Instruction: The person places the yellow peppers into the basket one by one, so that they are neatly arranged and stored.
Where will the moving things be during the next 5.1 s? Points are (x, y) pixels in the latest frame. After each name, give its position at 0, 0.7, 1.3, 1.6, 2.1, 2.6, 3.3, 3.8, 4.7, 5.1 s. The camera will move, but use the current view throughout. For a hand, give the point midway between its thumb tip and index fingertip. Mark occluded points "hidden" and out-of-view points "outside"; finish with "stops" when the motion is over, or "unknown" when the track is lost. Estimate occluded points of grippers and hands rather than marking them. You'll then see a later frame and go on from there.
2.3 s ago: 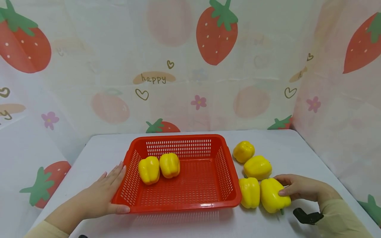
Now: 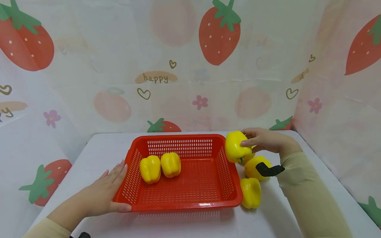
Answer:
yellow bell pepper: (238, 147) (207, 145) (193, 151) (190, 153) (190, 158) (189, 162) stops
right hand: (232, 140) (204, 140) (191, 145) (189, 147) (188, 149) (187, 154) (189, 154) (191, 149) (206, 135) (219, 136)

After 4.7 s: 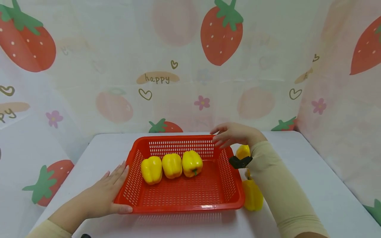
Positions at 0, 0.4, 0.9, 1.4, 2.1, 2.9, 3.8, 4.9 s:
yellow bell pepper: (252, 196) (252, 196) (252, 196) (252, 196) (252, 196) (252, 197) (254, 195) (259, 179)
right hand: (208, 136) (221, 137) (237, 148) (249, 162) (250, 177) (247, 185) (250, 182) (257, 167)

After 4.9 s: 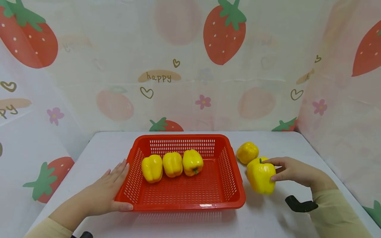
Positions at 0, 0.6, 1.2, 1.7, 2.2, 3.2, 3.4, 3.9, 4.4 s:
yellow bell pepper: (261, 177) (258, 163) (238, 155) (219, 156) (201, 158) (166, 172) (162, 176) (156, 184) (151, 189)
right hand: (258, 167) (252, 153) (235, 146) (217, 147) (200, 149) (166, 163) (163, 167) (158, 174) (153, 178)

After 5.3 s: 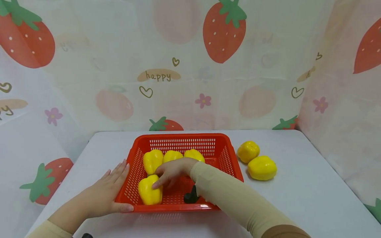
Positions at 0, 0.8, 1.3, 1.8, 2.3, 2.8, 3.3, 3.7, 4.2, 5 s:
right hand: (154, 180) (154, 181) (155, 182) (157, 177) (166, 165) (180, 153) (204, 144) (223, 139) (245, 143) (264, 154)

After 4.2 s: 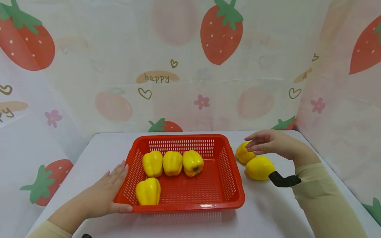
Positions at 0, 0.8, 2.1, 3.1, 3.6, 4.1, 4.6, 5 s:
right hand: (242, 144) (262, 154) (266, 166) (257, 166) (256, 163) (253, 161) (255, 161) (256, 156)

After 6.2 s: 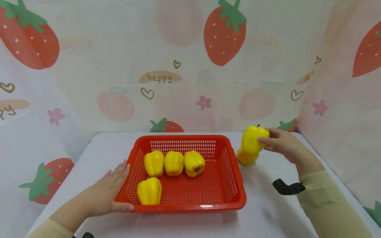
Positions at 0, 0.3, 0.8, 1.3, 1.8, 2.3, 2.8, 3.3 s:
yellow bell pepper: (255, 139) (245, 139) (226, 140) (206, 146) (189, 154) (179, 160) (173, 170) (171, 177)
right hand: (251, 134) (242, 133) (224, 135) (205, 139) (189, 146) (180, 151) (174, 161) (172, 167)

